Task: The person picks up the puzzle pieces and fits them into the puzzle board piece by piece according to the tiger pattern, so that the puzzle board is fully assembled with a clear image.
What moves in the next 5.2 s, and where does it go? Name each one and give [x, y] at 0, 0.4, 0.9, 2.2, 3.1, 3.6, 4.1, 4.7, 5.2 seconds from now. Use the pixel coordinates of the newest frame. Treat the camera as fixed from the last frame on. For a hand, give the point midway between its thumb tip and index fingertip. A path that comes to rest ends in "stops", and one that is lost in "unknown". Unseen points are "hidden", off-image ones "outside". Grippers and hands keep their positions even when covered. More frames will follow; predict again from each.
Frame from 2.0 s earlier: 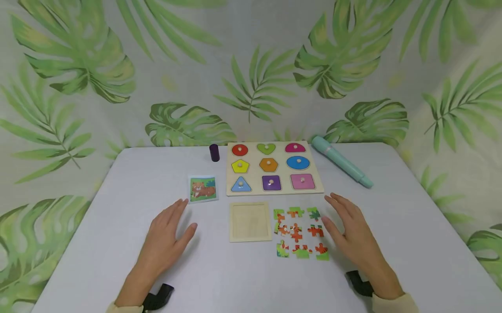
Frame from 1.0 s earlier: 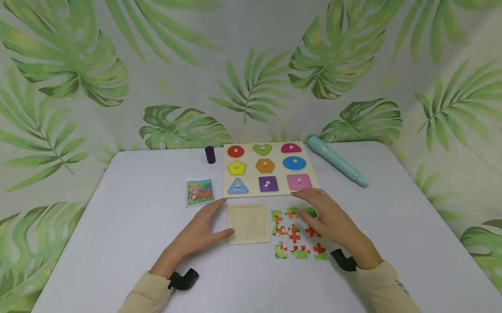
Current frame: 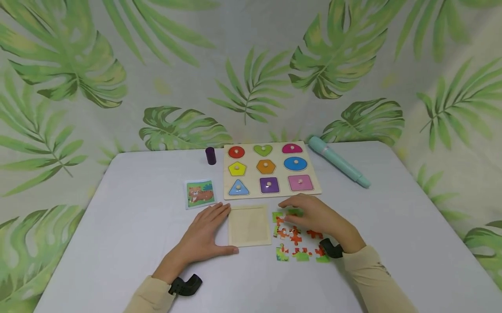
green and orange corner jigsaw piece: [278, 217] [278, 217] [277, 218] [277, 217] [274, 212] [271, 210] [266, 209] [262, 209] [260, 207]
right hand: [284, 213] [283, 216] [282, 217] [281, 216] [278, 211] [275, 209] [270, 208] [267, 208] [264, 207]

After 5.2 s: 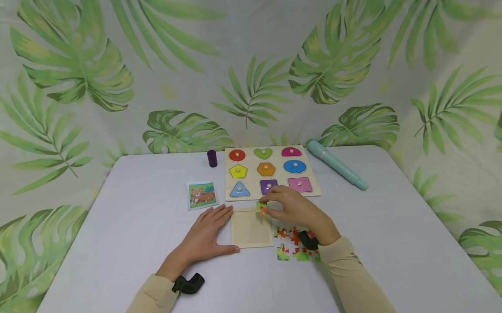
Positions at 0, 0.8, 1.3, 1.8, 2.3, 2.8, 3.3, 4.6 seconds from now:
green and orange corner jigsaw piece: [261, 208] [257, 207] [251, 206] [246, 209] [241, 214] [239, 216] stops
right hand: [265, 208] [261, 207] [254, 205] [250, 209] [245, 212] [244, 214] [244, 215] [243, 218]

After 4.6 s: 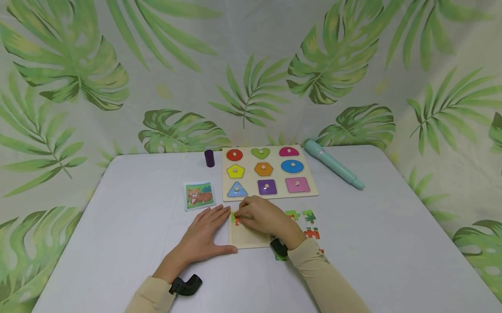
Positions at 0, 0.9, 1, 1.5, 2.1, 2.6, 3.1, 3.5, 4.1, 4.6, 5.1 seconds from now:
right hand: [241, 218] [241, 218] [241, 218] [242, 219] [245, 217] [245, 216] [248, 218] [250, 216] [263, 213] [273, 214] [282, 213]

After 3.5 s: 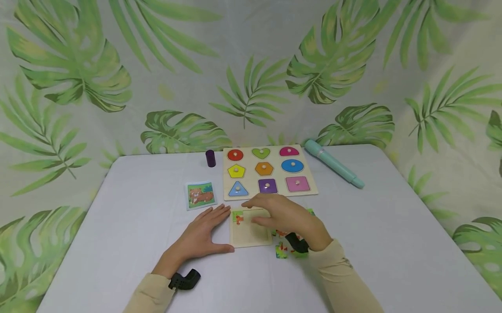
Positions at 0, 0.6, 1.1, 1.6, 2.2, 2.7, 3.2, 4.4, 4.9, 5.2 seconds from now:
right hand: [251, 214] [263, 212] [273, 212] [282, 212] [285, 212] [290, 212] stops

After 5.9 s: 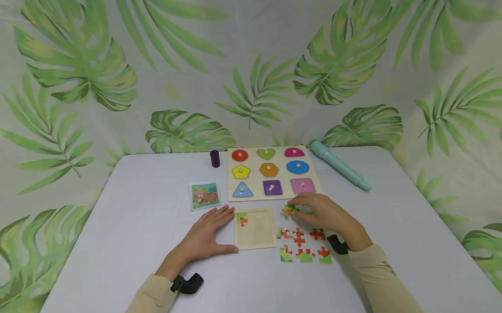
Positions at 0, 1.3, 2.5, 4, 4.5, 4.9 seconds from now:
green and orange edge jigsaw piece: [289, 210] [279, 207] [267, 206] [257, 212] [254, 215] [254, 217]
right hand: [293, 211] [282, 208] [271, 207] [260, 214] [259, 217] [257, 218]

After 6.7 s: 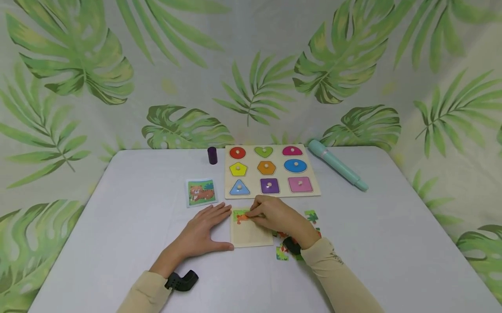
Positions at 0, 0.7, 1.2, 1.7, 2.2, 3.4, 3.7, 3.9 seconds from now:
right hand: [252, 217] [251, 216] [251, 217] [253, 214] [259, 212] [285, 211] [291, 210] [295, 211]

